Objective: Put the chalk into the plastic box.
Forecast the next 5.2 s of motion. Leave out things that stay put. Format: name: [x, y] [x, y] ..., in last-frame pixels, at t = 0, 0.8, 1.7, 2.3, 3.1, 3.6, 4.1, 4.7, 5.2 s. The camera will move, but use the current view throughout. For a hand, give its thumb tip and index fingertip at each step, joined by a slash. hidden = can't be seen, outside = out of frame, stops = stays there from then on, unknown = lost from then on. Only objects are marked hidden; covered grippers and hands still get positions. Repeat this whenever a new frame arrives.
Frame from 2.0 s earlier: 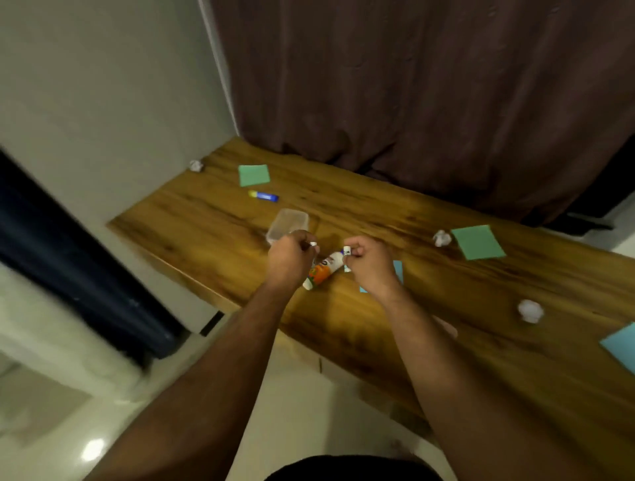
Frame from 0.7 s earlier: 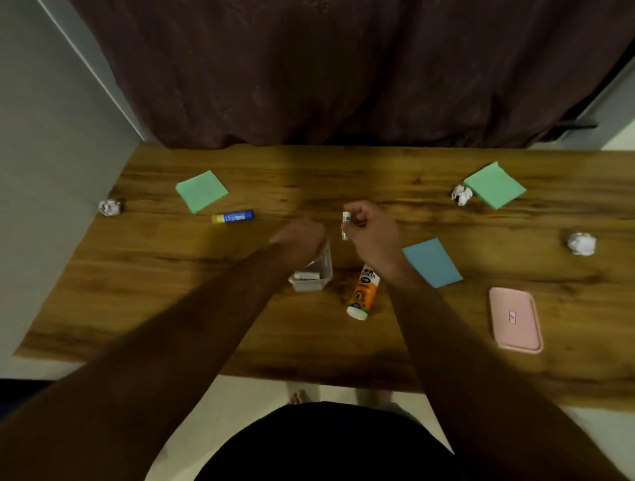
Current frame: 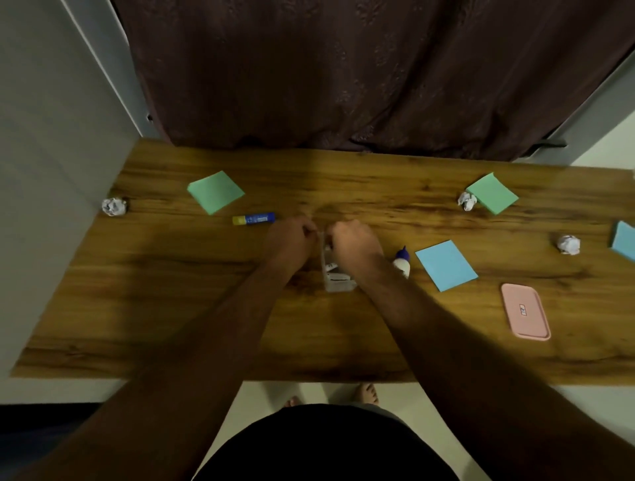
pink plastic lid: [525, 311] [525, 311] [529, 309] [390, 237] [344, 254] stops
left hand: [314, 229]/[317, 229] [437, 221]/[433, 222] [514, 297]/[513, 293] [372, 233]/[373, 220] [326, 249]/[325, 236] [325, 248]/[319, 247] [336, 267]/[326, 270] [337, 270]/[327, 273] [331, 237]/[326, 238]
right hand: [340, 243]/[331, 243] [460, 246]/[450, 244] [551, 306]/[543, 295] [407, 228]/[406, 216] [361, 242]/[360, 234] [359, 244]/[366, 241] [359, 263]/[362, 268] [356, 265]/[362, 267] [387, 255]/[387, 265]

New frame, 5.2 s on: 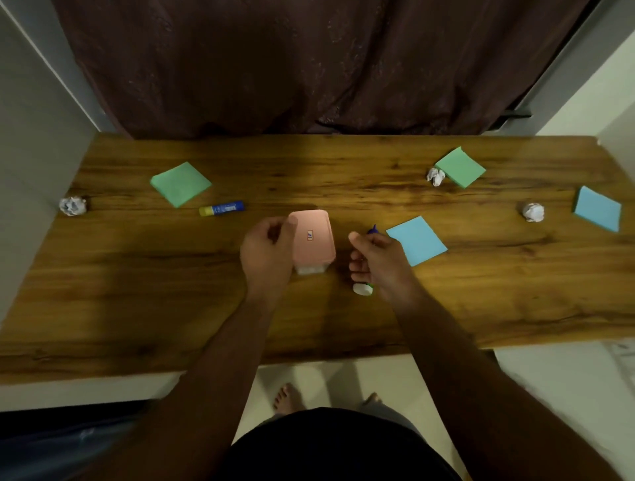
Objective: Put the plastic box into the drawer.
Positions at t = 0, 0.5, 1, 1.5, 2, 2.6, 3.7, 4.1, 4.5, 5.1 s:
wooden desk drawer: hidden [567, 344] [567, 344] [567, 344] [566, 343] [570, 373] [565, 399] stops
left hand: [291, 219]/[288, 221] [499, 298]/[501, 307] [478, 358]/[502, 373] [416, 362]/[435, 360] [415, 352]/[429, 338] [432, 432]/[445, 407] [479, 475]/outside [444, 428]/[437, 420] [328, 297]/[315, 306] [314, 246]/[297, 251]
right hand: [351, 233]/[353, 243] [497, 286]/[494, 298] [579, 356]/[552, 372] [585, 346]/[527, 353] [584, 340]/[528, 333] [623, 413]/[562, 394] outside [559, 452]/[523, 424] [439, 342]/[429, 343] [410, 320]/[408, 331]

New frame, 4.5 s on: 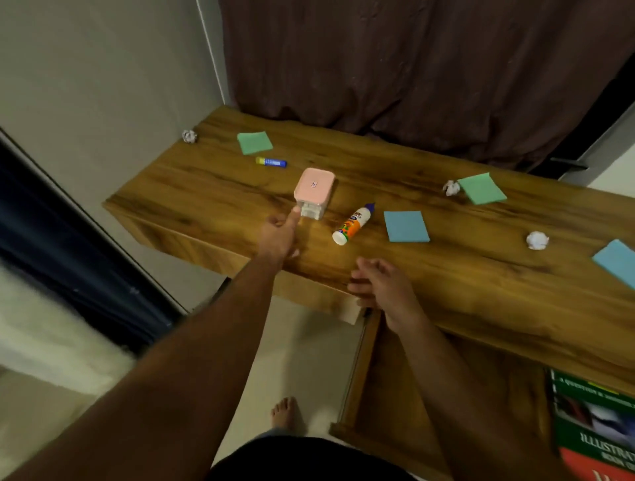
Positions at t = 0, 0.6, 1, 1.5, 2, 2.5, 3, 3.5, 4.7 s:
clear plastic box: [314, 203] [314, 205] [326, 204] [478, 322] [545, 422] [524, 463] [528, 473] outside outside
pink plastic lid: [315, 185] [315, 185] [328, 180] [481, 301] [552, 415] [529, 460] [531, 470] outside outside
wooden desk drawer: [491, 412] [491, 412] [491, 412] [491, 412] [491, 412] [491, 412] [491, 412] [491, 412] [527, 401]
left hand: [298, 207]/[291, 219] [313, 189]/[303, 195] [324, 192]/[317, 195] [465, 308]/[458, 300] [532, 408]/[525, 391] [507, 446]/[499, 420] [512, 457]/[505, 429] [521, 470]/[506, 454] [501, 369]/[487, 398]
right hand: [359, 258]/[356, 265] [351, 247]/[347, 256] [382, 253]/[378, 261] [558, 312]/[536, 317] [596, 425]/[589, 419] [566, 477]/[562, 473] outside outside [596, 404]/[537, 403]

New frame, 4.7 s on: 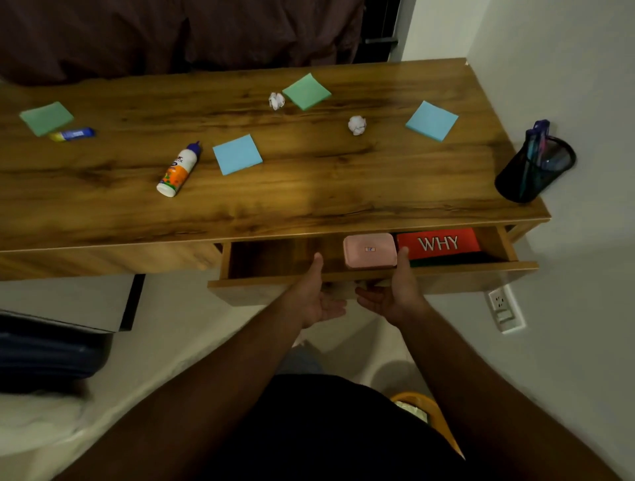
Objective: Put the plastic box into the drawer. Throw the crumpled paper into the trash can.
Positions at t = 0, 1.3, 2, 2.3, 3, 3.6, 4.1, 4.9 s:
wooden desk drawer: [369, 268] [386, 245] stops
crumpled white paper ball: [357, 125] [357, 125] [357, 125] [356, 124] [247, 146] [160, 153] [113, 170] outside
crumpled white paper ball: [277, 100] [277, 100] [277, 100] [277, 100] [277, 100] [268, 107] [96, 123] outside
left hand: [323, 250]/[334, 279] [321, 178]/[334, 193] [321, 128]/[326, 138] [328, 129]/[333, 140] [230, 120]/[258, 122] [136, 122]/[153, 125] [92, 144]/[104, 135] outside
right hand: [401, 246]/[374, 266] [348, 175]/[342, 187] [339, 123]/[340, 132] [350, 118]/[358, 104] [232, 134]/[232, 103] [262, 109]/[263, 102] [97, 133]/[87, 114] outside

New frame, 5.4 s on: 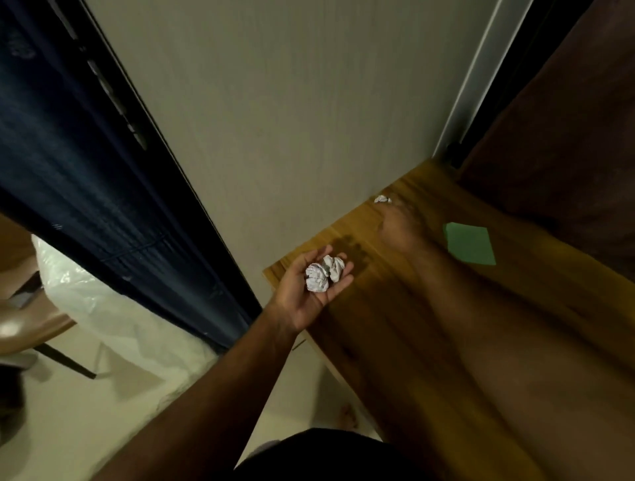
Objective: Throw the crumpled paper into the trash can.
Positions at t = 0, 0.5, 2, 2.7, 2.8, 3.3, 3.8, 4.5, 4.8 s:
crumpled white paper ball: [316, 278] [307, 280] hidden hidden hidden outside outside hidden hidden
crumpled white paper ball: [379, 213] [375, 221] outside hidden hidden hidden hidden hidden hidden

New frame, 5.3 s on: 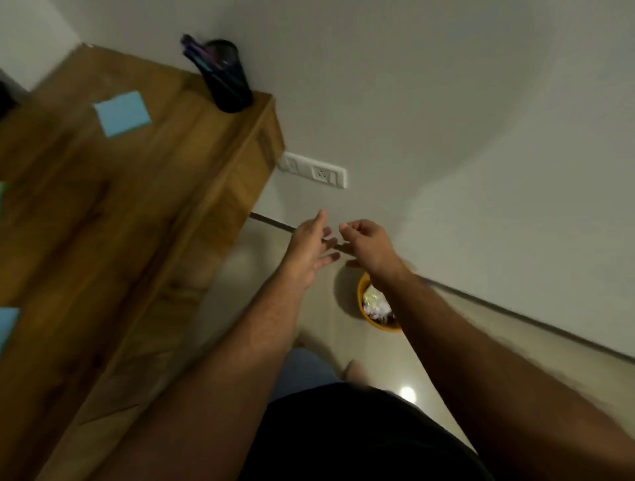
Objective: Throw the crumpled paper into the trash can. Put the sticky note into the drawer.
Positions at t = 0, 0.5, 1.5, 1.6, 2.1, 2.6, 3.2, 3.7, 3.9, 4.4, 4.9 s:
blue sticky note pad: [122, 113] [122, 113] [122, 113] [122, 113] [124, 107] [92, 137] outside outside outside outside outside
left hand: [325, 215]/[327, 221] [98, 215]/[123, 217] outside/[7, 201] [15, 159]/[31, 163] [88, 98]/[94, 112] [68, 139]/[58, 145] outside outside outside outside outside
right hand: [340, 224]/[340, 234] [130, 213]/[143, 224] [38, 165]/[45, 170] [65, 124]/[79, 129] [122, 91]/[149, 86] [97, 119]/[114, 118] outside outside outside/[4, 193] outside outside

